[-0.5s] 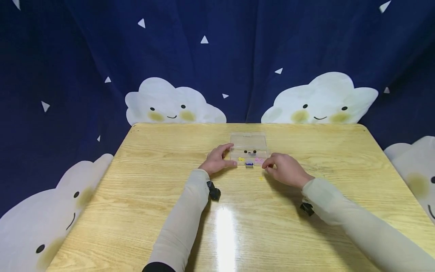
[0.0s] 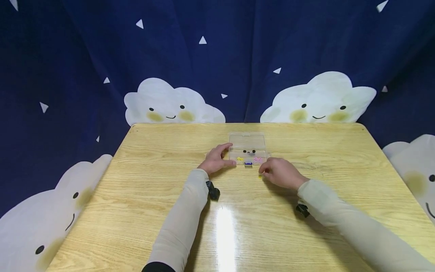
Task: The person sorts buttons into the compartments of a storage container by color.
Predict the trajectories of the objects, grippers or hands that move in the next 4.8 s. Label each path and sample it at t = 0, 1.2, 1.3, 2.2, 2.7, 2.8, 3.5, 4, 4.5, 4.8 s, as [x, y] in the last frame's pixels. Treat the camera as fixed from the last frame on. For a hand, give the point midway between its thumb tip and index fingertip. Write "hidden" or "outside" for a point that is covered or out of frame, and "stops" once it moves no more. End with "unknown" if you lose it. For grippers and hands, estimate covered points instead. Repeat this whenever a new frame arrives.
small yellow button: [261, 178] [261, 178] [261, 178] [260, 178] [261, 178] [261, 178] [263, 176] [265, 172] [268, 165] [270, 159]
right hand: [263, 174] [262, 176] [262, 176] [263, 177] [264, 177] [264, 177] [265, 175] [268, 171] [272, 164] [272, 159]

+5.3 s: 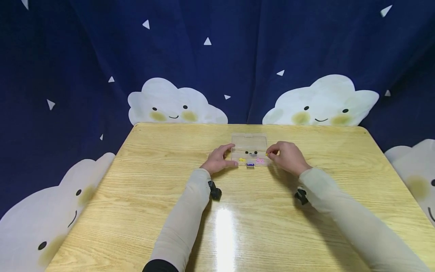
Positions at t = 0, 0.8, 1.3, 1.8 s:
small yellow button: [267, 155] [249, 152] [243, 155] [243, 158]
right hand: [270, 155] [253, 153] [245, 154] [246, 156]

